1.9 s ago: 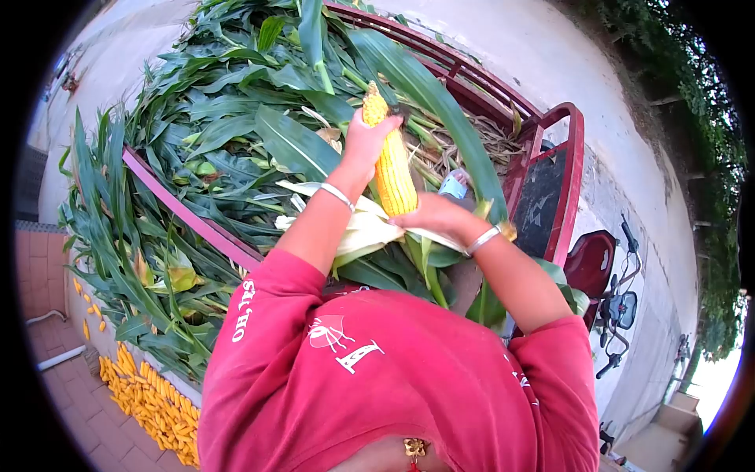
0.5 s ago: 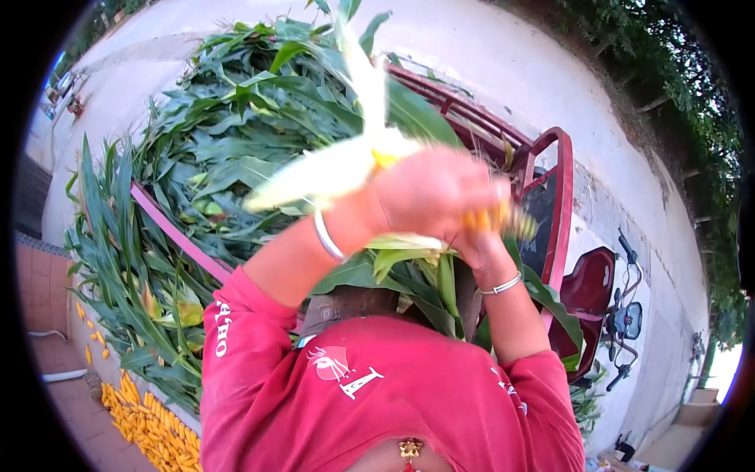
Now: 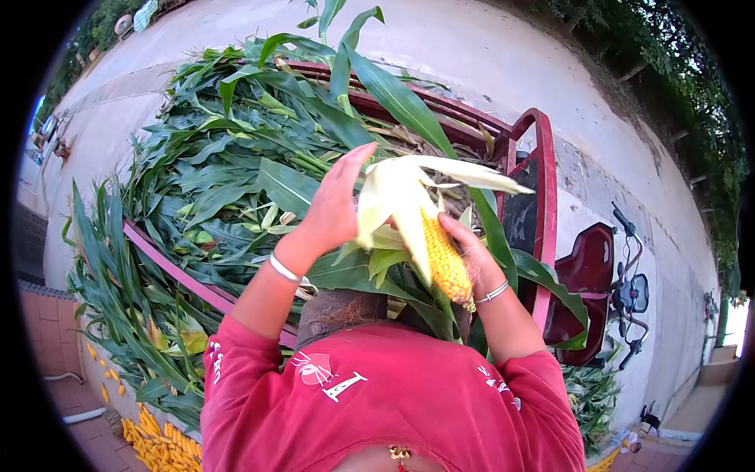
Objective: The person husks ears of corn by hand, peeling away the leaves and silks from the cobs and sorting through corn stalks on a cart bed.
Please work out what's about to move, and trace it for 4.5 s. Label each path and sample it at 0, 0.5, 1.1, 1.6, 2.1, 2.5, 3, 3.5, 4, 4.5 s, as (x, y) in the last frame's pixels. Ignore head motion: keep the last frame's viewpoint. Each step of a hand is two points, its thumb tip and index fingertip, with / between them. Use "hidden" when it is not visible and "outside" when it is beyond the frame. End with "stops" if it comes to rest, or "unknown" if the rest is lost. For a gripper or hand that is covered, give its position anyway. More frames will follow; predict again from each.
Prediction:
yellow ear of corn: (444, 255) (411, 239) (398, 203) (405, 205) (363, 224) (364, 214) (374, 233) (360, 203) (346, 217) (348, 235)
torn pale husk leaves: hidden (327, 115) (303, 89) (282, 103) (276, 113) (245, 105) hidden hidden hidden hidden
bunch of pale corn husks: hidden hidden hidden hidden hidden hidden (326, 182) (278, 123) (306, 122) (354, 127)
left hand: (387, 206)/(377, 152) (363, 133)/(372, 150) (335, 92)/(343, 111) (314, 126)/(325, 139) (345, 133)/(357, 134) (281, 116)/(279, 110) (350, 210)/(363, 198) (287, 113)/(295, 128) (307, 130)/(320, 134) (347, 154)/(348, 143)
right hand: (443, 215)/(420, 214) (425, 257)/(406, 232) (406, 230)/(386, 211) (404, 243)/(392, 207) (374, 258)/(371, 214) (374, 249)/(377, 205) (372, 250)/(368, 214) (358, 249)/(359, 222) (350, 250)/(361, 204) (347, 164)/(353, 148)

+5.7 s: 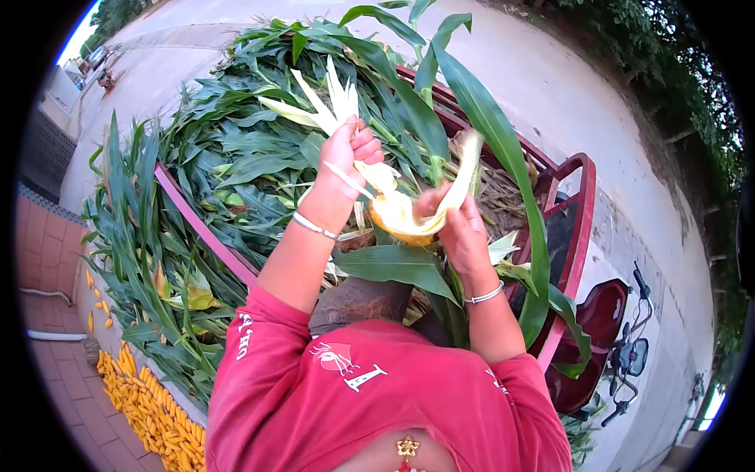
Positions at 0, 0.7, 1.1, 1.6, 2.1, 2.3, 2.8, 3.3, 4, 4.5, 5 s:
yellow ear of corn: (401, 221) (397, 224) (396, 204) (391, 224) (390, 216) (394, 211) (396, 208) (402, 200) (128, 308) hidden hidden
leafy green corn stalk: (474, 274) (474, 274) (474, 274) (474, 274) (474, 274) (474, 274) (474, 274) (474, 274) (474, 274) (474, 274) (467, 256)
bunch of pale corn husks: (330, 112) (405, 91) (333, 78) (337, 8) (371, 64) (383, 85) (361, 82) (358, 162) (345, 205) stops
left hand: (356, 116)/(359, 128) (423, 128)/(416, 154) (365, 89)/(368, 114) (364, 47)/(357, 63) (412, 172)/(414, 176) (399, 123)/(401, 141) (381, 110)/(376, 140) (351, 161)/(329, 150) (125, 314)/(133, 302) (275, 272)/(266, 247) (471, 300)/(474, 298)
right hand: (449, 209)/(440, 179) (397, 258)/(398, 215) (380, 216)/(387, 198) (378, 231)/(378, 228) (382, 248)/(394, 222) (383, 248)/(388, 219) (383, 235)/(390, 213) (390, 224)/(390, 214) (445, 311)/(456, 299) (428, 319)/(437, 301) (471, 347)/(485, 324)

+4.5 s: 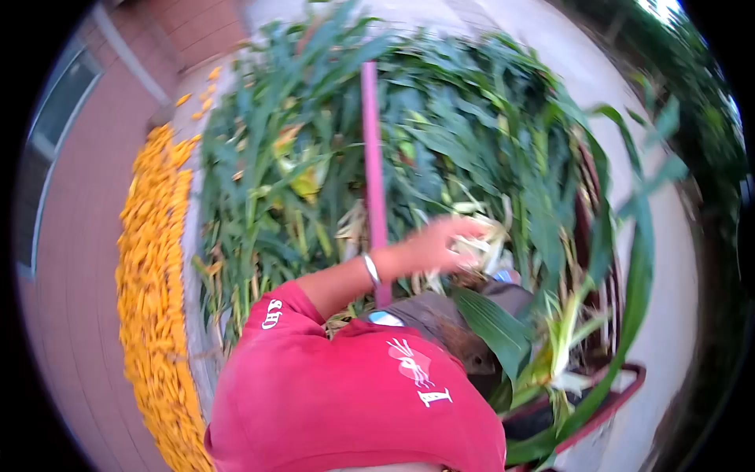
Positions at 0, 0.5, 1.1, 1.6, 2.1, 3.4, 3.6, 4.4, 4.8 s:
leafy green corn stalk: (549, 383) (551, 367) (707, 249) (649, 231) hidden hidden hidden hidden hidden
green corn stalk with ear: hidden hidden hidden (571, 194) (571, 194) (569, 184) (574, 177) (612, 253) (573, 232)
left hand: (472, 260)/(480, 235) (533, 398)/(536, 398) (692, 245)/(713, 231) (456, 258)/(460, 251) (419, 286)/(415, 284) (395, 284)/(395, 279) (408, 285)/(405, 281) (480, 242)/(475, 256) (552, 273)/(550, 278)
right hand: (483, 382)/(499, 376) (500, 428)/(520, 421) (705, 318)/(715, 296) (630, 313)/(635, 307) (554, 325)/(556, 324) (554, 322)/(559, 323) (562, 319)/(569, 318) outside outside

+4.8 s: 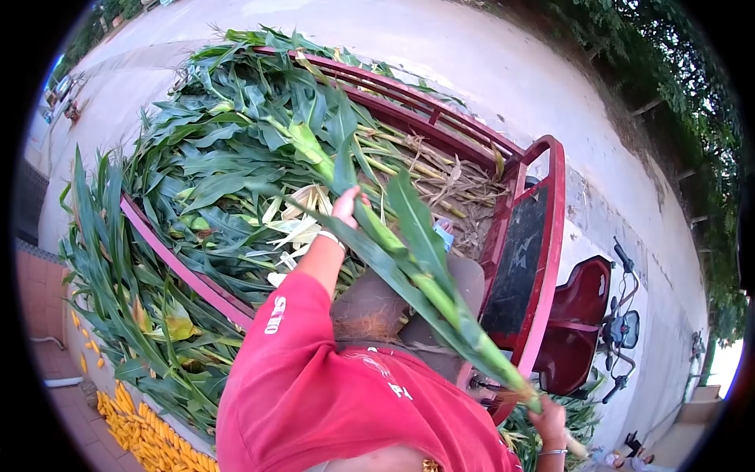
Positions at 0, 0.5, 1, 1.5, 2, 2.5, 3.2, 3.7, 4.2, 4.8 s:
green corn stalk with ear: (316, 153) (354, 231) (345, 219) (365, 248) (344, 267) (346, 253) (358, 247) (360, 251) (376, 253) (381, 241)
left hand: (359, 187)/(362, 193) (455, 350)/(455, 354) (442, 379)/(465, 356) (310, 210)/(320, 205) (335, 176)/(349, 180) (339, 166)/(352, 171) (317, 160)/(329, 171) (291, 180)/(308, 192) (312, 289)/(309, 314) (350, 169)/(345, 166)
right hand: (529, 410)/(541, 401) (562, 321)/(563, 316) (342, 223)/(359, 219) (369, 281)/(381, 264) (360, 291)/(378, 260) (349, 199)/(362, 190) (343, 183)/(344, 180) (329, 174)/(334, 179) (352, 176)/(360, 175) (375, 153)/(356, 165)

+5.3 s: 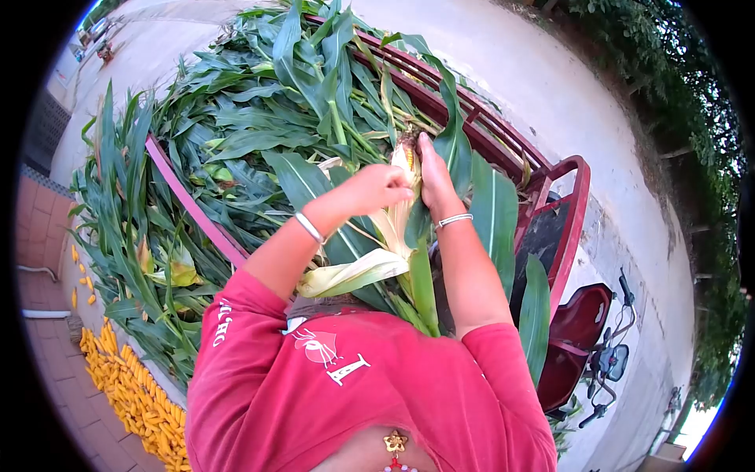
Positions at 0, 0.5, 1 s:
left hand: (410, 196)/(400, 193) (430, 175)/(420, 169) (405, 285)/(403, 294)
right hand: (426, 134)/(404, 142) (412, 142)/(405, 148) (408, 156)/(398, 164)

